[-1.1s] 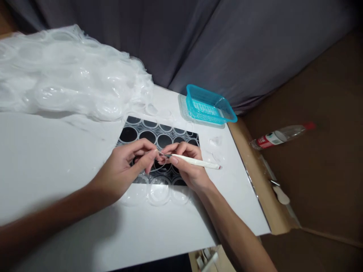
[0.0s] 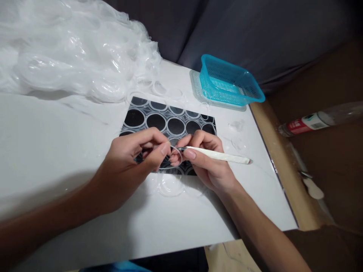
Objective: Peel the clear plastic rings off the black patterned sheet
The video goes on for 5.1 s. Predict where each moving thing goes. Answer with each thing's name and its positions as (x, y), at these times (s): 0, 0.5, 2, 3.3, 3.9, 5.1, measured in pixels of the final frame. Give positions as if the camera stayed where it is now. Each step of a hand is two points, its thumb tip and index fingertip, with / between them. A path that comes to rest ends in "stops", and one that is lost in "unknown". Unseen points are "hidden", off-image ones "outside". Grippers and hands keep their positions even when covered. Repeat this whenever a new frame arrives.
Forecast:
white craft knife: (216, 155) (216, 156) (217, 159) (217, 161) (216, 161) (257, 131)
right hand: (184, 153)/(194, 155) (185, 154)/(194, 158) (182, 161)/(194, 161) (179, 165)/(191, 163) (180, 164)/(192, 164) (242, 117)/(237, 126)

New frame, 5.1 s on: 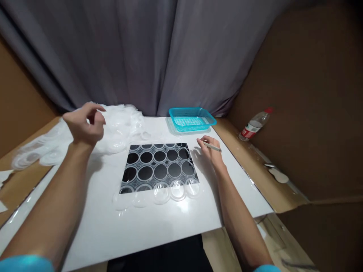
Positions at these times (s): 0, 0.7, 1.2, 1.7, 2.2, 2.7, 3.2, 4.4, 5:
white craft knife: (211, 146) (195, 144) (216, 194) (220, 202) (215, 203) (223, 207) (223, 184) (218, 206) (216, 216)
right hand: (199, 140)/(200, 145) (180, 148)/(181, 148) (196, 189)/(197, 188) (201, 192)/(201, 194) (198, 196)/(200, 200) (204, 200)/(205, 201) (204, 188)/(203, 189) (200, 199)/(195, 198) (202, 204)/(192, 193)

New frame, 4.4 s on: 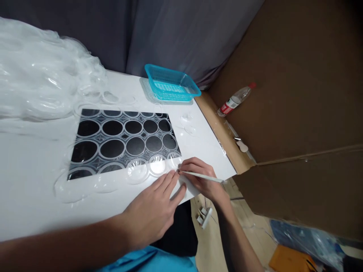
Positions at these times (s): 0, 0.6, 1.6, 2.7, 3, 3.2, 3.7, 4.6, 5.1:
white craft knife: (201, 176) (199, 186) (199, 170) (207, 120) (220, 122) (205, 126) (215, 129) (210, 131) (205, 132)
clear film scrap: hidden hidden (173, 160) (186, 118) (196, 115) (187, 122) stops
left hand: (176, 208)/(185, 184) (177, 208)/(185, 183) (176, 209)/(184, 185) (174, 213)/(183, 189) (174, 214)/(184, 191) (174, 212)/(183, 191) (172, 206)/(184, 182) (175, 216)/(185, 184) (176, 214)/(187, 183)
right hand: (183, 172)/(178, 171) (184, 176)/(176, 167) (182, 164)/(176, 162) (192, 115)/(192, 115) (200, 115)/(200, 115) (191, 124)/(188, 124) (194, 123)/(193, 125) (192, 124)/(192, 124) (187, 135)/(186, 135)

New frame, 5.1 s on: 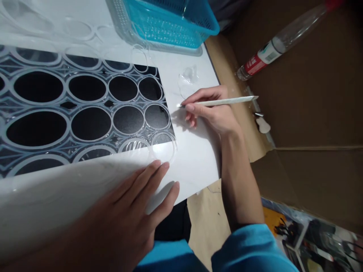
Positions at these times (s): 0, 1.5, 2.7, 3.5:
white craft knife: (219, 102) (205, 163) (202, 199) (196, 187)
right hand: (184, 106)/(183, 106) (172, 168)/(176, 163) (173, 176)/(167, 177) (176, 162)/(171, 166)

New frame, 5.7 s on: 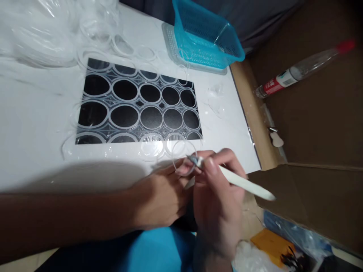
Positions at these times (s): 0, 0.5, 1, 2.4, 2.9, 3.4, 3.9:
white craft knife: (233, 178) (215, 157) (239, 165) (258, 182) (262, 74) (235, 79) (227, 126)
clear plastic ring: (184, 157) (179, 149) (198, 147) (222, 156) (214, 115) (206, 76) (198, 38)
right hand: (203, 162)/(202, 176) (195, 139)/(196, 149) (221, 141)/(219, 151) (233, 153)/(229, 162) (238, 54)/(234, 75) (219, 66)/(215, 77) (190, 126)/(198, 127)

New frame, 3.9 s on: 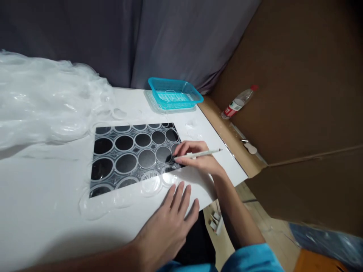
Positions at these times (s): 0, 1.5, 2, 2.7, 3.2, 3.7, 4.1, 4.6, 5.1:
white craft knife: (200, 154) (198, 182) (195, 193) (199, 200) (191, 142) (209, 137) (198, 176) (200, 182) (204, 198)
clear film scrap: hidden hidden (168, 177) (168, 176) (166, 136) (189, 134) (189, 139) stops
left hand: (189, 227)/(197, 199) (189, 217)/(196, 198) (189, 219)/(197, 198) stops
right hand: (176, 160)/(182, 158) (176, 186)/(180, 187) (178, 187)/(183, 193) (182, 185)/(179, 189) (174, 134)/(179, 140) (195, 137)/(198, 138) (178, 186)/(182, 184) (179, 186)/(179, 185) (183, 192)/(177, 192)

